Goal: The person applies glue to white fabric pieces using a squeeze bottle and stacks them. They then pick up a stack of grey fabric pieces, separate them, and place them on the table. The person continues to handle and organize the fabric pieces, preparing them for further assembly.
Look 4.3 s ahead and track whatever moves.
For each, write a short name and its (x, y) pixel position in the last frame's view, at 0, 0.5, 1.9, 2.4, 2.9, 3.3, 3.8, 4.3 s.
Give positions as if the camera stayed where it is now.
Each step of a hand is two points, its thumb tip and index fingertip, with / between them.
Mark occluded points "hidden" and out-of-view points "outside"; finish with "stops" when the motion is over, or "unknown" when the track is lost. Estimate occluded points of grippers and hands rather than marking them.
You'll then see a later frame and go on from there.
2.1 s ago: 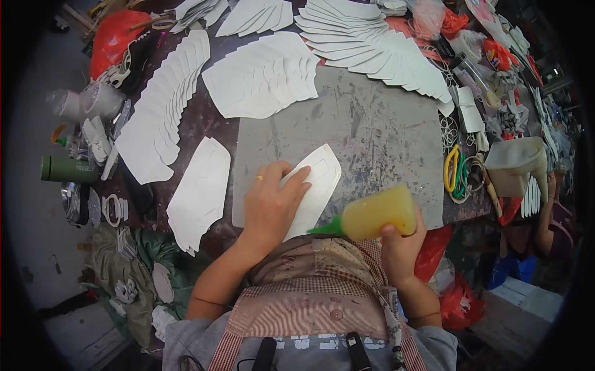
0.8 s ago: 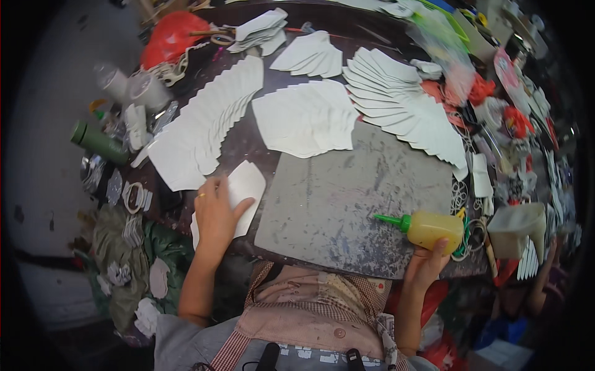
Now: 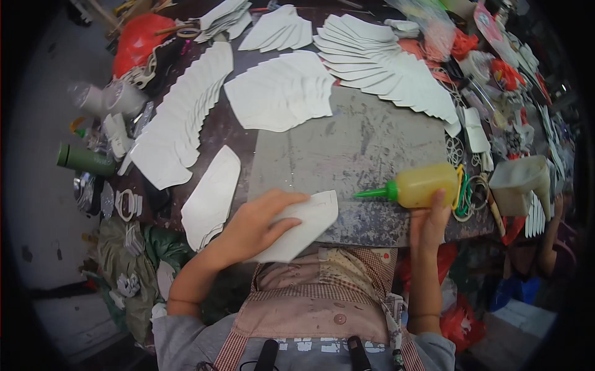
yellow glue squeeze bottle with green nozzle: (425, 186) (398, 170) (384, 205) (427, 187) (433, 181) (433, 185) (435, 186) (404, 167)
white fabric piece: (296, 225) (305, 220) (312, 202) (292, 199) (161, 175) stops
white fabric piece: (211, 195) (211, 195) (211, 195) (211, 195) (211, 195) (211, 195) (245, 203) (307, 214)
left hand: (295, 224)/(301, 199) (300, 219)/(315, 201) (307, 195)/(309, 178) (275, 199)/(257, 160) (142, 179)/(114, 176) (229, 183)/(212, 167) (232, 199)/(223, 188) (313, 211)/(321, 196)
right hand: (443, 189)/(438, 172) (409, 167)/(405, 160) (388, 208)/(397, 191) (436, 193)/(434, 181) (450, 189)/(445, 172) (449, 193)/(447, 176) (452, 194)/(447, 175) (419, 161)/(412, 157)

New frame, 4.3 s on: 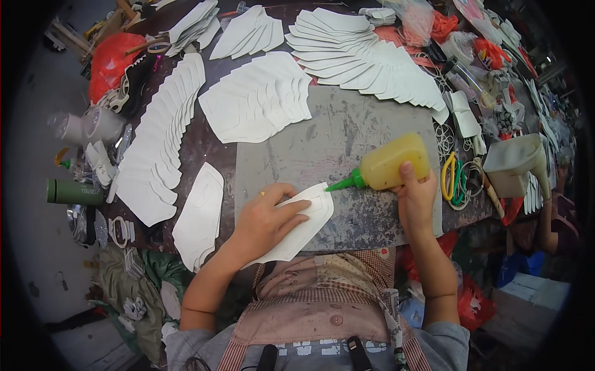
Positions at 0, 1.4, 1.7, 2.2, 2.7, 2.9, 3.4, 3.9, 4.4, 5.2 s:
yellow glue squeeze bottle with green nozzle: (392, 163) (372, 211) (374, 213) (398, 202) (424, 174) (427, 174) (424, 179) (434, 177) (419, 178) (396, 191)
white fabric piece: (297, 224) (301, 208) (301, 207) (301, 207) (151, 213) (151, 210) (144, 210) stops
white fabric piece: (198, 213) (198, 213) (198, 213) (198, 213) (198, 213) (198, 213) (198, 213) (199, 206) (303, 216) (303, 217)
left hand: (302, 220)/(308, 204) (302, 196)/(299, 184) (302, 196)/(300, 184) (295, 194)/(297, 174) (133, 218)/(115, 220) (135, 219)/(107, 223) (217, 207)/(192, 190) (200, 219)/(197, 210) (306, 206)/(311, 189) (304, 205)/(310, 189)
right hand: (407, 156)/(400, 152) (378, 218)/(388, 192) (382, 220)/(390, 199) (411, 214)/(413, 191) (441, 181)/(437, 164) (443, 181)/(439, 165) (441, 185)/(437, 168) (453, 184)/(444, 166) (438, 181)/(429, 166) (410, 190)/(408, 180)

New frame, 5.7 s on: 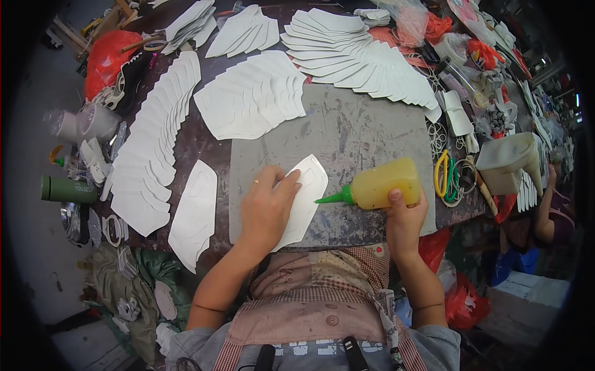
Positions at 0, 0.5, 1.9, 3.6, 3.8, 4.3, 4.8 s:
yellow glue squeeze bottle with green nozzle: (383, 185) (381, 194) (421, 171) (385, 158) (384, 157) (405, 186) (389, 181)
white fabric piece: (299, 202) (301, 201) (140, 219) stops
white fabric piece: (193, 213) (193, 213) (193, 213) (292, 224) (293, 225) (302, 209) (300, 208)
left hand: (296, 188)/(296, 175) (296, 187)/(296, 175) (161, 220)/(141, 208) (293, 217)/(306, 201) (294, 218)/(308, 200) (300, 202)/(305, 183) (299, 195)/(302, 178)
right hand: (398, 187)/(395, 175) (390, 200)/(392, 182) (438, 178)/(434, 159) (400, 156)/(396, 148) (396, 153)/(392, 147) (416, 191)/(409, 177) (397, 185)/(398, 174)

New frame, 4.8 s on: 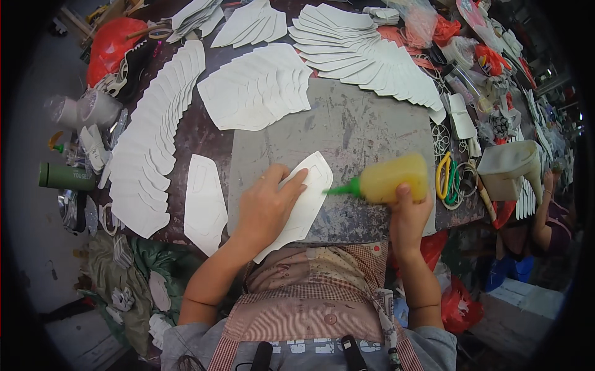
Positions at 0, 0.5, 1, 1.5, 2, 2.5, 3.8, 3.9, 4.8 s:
yellow glue squeeze bottle with green nozzle: (392, 180) (373, 218) (425, 177) (423, 178) (423, 182) (412, 163) (390, 172) (393, 169) (374, 210)
white fabric piece: (301, 202) (302, 202) (201, 213) (141, 218) stops
white fabric piece: (205, 203) (205, 203) (205, 203) (205, 203) (209, 206) (296, 211) (298, 200) stops
left hand: (301, 189)/(305, 172) (303, 189)/(307, 171) (175, 217)/(145, 199) (130, 225)/(102, 235) (202, 196)/(181, 166) (306, 210)/(315, 191) (294, 183)/(298, 170) (294, 183)/(298, 170) (296, 185)/(299, 156)
right hand: (400, 185)/(401, 174) (380, 228)/(389, 202) (449, 177)/(439, 159) (445, 176)/(436, 158) (441, 181)/(437, 161) (424, 164)/(417, 153) (402, 176)/(399, 167) (401, 174)/(399, 166) (392, 218)/(396, 195)

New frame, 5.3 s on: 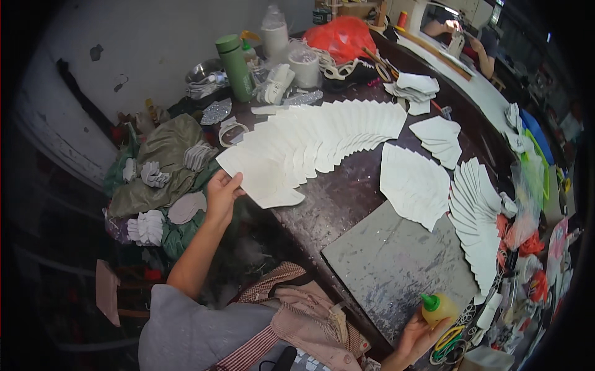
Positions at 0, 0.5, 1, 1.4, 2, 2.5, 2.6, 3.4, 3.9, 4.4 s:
yellow glue squeeze bottle with green nozzle: (439, 311) (427, 333) (425, 337) (428, 339) outside outside stops
banded bundle of grey fabric pieces: (154, 174) (154, 174) (154, 174) (154, 174) (154, 174) (154, 174) (156, 173) (298, 255) (449, 280) (434, 276)
left hand: (240, 174)/(238, 167) (278, 191)/(267, 162) (403, 339)/(433, 322) (403, 335)/(441, 306) (410, 332)/(440, 314) (180, 185)/(153, 180) (178, 179)/(152, 168) (281, 219)/(304, 183) (424, 313)/(445, 267) (422, 283)/(428, 281)
right hand: (450, 320)/(446, 304) (430, 346)/(427, 324) (411, 342)/(385, 326) (392, 343)/(438, 333) outside (449, 335)/(469, 343) (450, 334)/(470, 340) (282, 296)/(331, 248) (426, 307)/(443, 287) (445, 321)/(458, 316)

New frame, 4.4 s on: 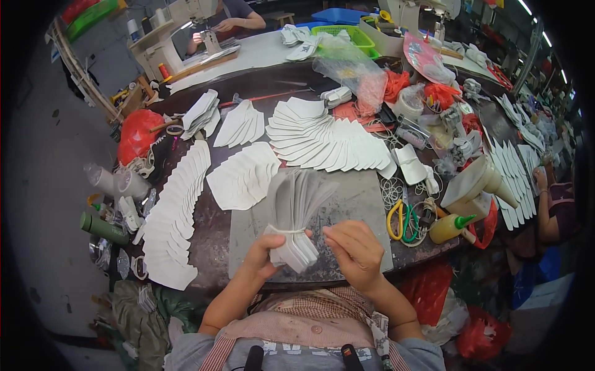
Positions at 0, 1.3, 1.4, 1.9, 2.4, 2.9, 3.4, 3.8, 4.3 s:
banded bundle of grey fabric pieces: (295, 221) (304, 263) (303, 262) (281, 277) (290, 287) (294, 287) (295, 290) (300, 290) (302, 292)
left hand: (281, 238)/(301, 225) (302, 276)/(299, 243) (301, 279)/(300, 241) (266, 279)/(294, 264) (267, 300)/(303, 275) (272, 297)/(307, 275) (270, 300)/(311, 278) (277, 303)/(315, 276) (280, 310)/(312, 278)
right hand: (329, 239)/(330, 228) (301, 283)/(310, 236) (295, 285)/(312, 231) (292, 300)/(300, 241) (300, 291)/(294, 271) (290, 305)/(296, 264) (296, 308)/(295, 277) (298, 308)/(285, 293) (293, 322)/(294, 299)

